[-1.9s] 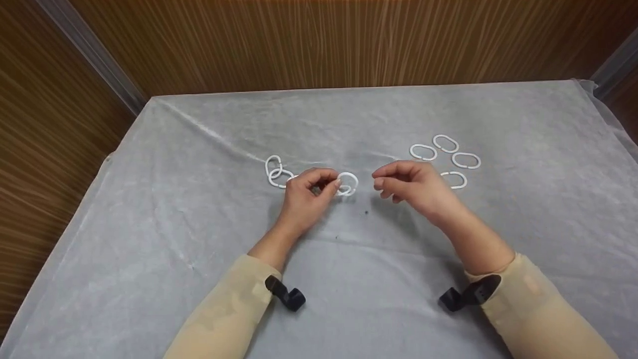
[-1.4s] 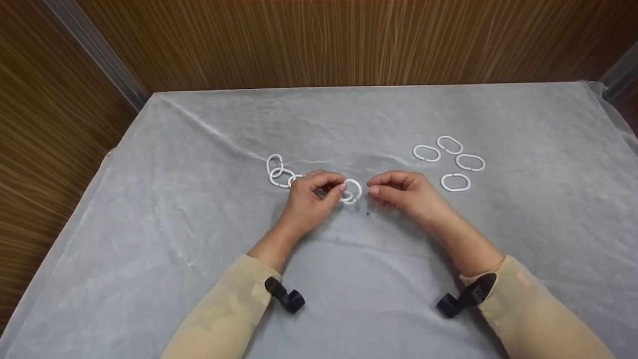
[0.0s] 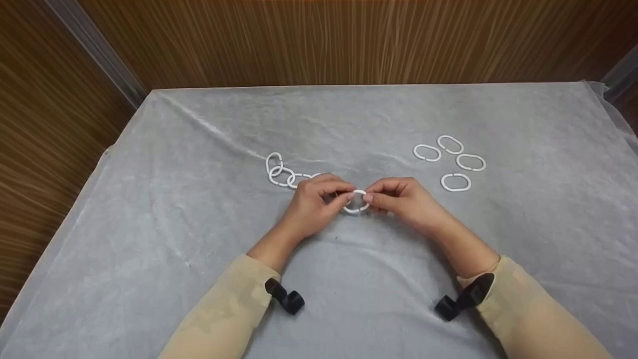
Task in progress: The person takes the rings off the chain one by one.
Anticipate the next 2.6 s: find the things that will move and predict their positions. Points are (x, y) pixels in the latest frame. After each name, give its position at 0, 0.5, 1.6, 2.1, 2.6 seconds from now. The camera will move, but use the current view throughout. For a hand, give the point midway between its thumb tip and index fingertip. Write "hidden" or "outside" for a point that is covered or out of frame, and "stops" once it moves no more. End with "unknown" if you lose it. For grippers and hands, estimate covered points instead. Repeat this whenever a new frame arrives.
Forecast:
white oval plastic ring: (357, 201) (359, 195) (372, 176) stops
white oval plastic ring: hidden (340, 196) (349, 180) stops
left hand: (360, 190) (347, 175) (349, 180) (344, 180) (343, 181)
right hand: (369, 197) (373, 191) (386, 174) stops

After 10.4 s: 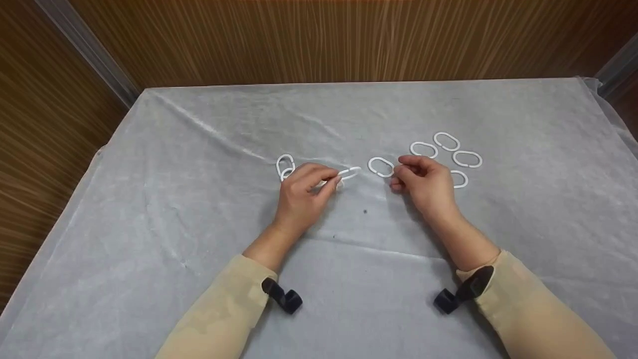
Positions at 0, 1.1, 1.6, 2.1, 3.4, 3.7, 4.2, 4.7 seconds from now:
white plastic ring chain: (286, 173) (294, 168) (297, 168) (297, 169) (298, 168) stops
white oval plastic ring: (348, 174) (355, 178) (357, 182) (360, 179) stops
right hand: (401, 163) (376, 177) (375, 183) (377, 179) stops

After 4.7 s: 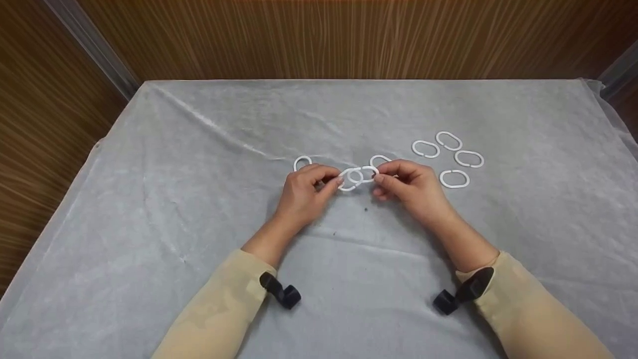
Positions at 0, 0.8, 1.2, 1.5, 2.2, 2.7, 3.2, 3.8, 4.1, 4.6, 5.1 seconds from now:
white plastic ring chain: (303, 164) (306, 163) (310, 163) (312, 164) (336, 188) stops
right hand: (381, 175) (379, 179) (379, 179) (378, 180) (376, 183) (376, 183) (375, 185) (374, 188) (375, 188) (374, 188) (381, 181)

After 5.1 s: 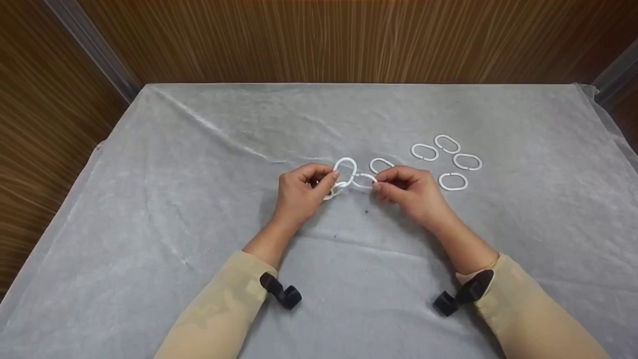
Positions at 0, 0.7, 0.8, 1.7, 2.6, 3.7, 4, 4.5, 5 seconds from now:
white oval plastic ring: (365, 182) (387, 174) (392, 178) (410, 183) (412, 178) stops
white oval plastic ring: (345, 172) (343, 171) (343, 171) (343, 171) (346, 173) (358, 193) (360, 197) stops
left hand: (342, 172) (341, 172) (341, 172) (341, 172) (344, 173) (356, 186) (359, 190) (361, 192) (358, 186)
right hand: (381, 184) (404, 170) (410, 173) (425, 174) (414, 173) (378, 188) (376, 190) (374, 197) (376, 197)

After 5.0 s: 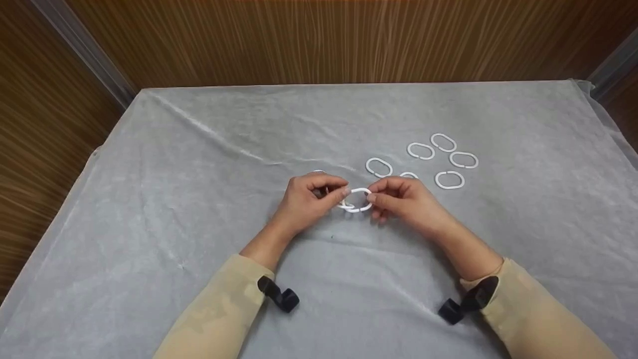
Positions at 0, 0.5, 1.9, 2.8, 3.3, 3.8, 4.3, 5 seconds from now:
white oval plastic ring: (358, 199) (363, 188) (367, 182) stops
right hand: (372, 197) (379, 187) (384, 180) (384, 180) (382, 182) stops

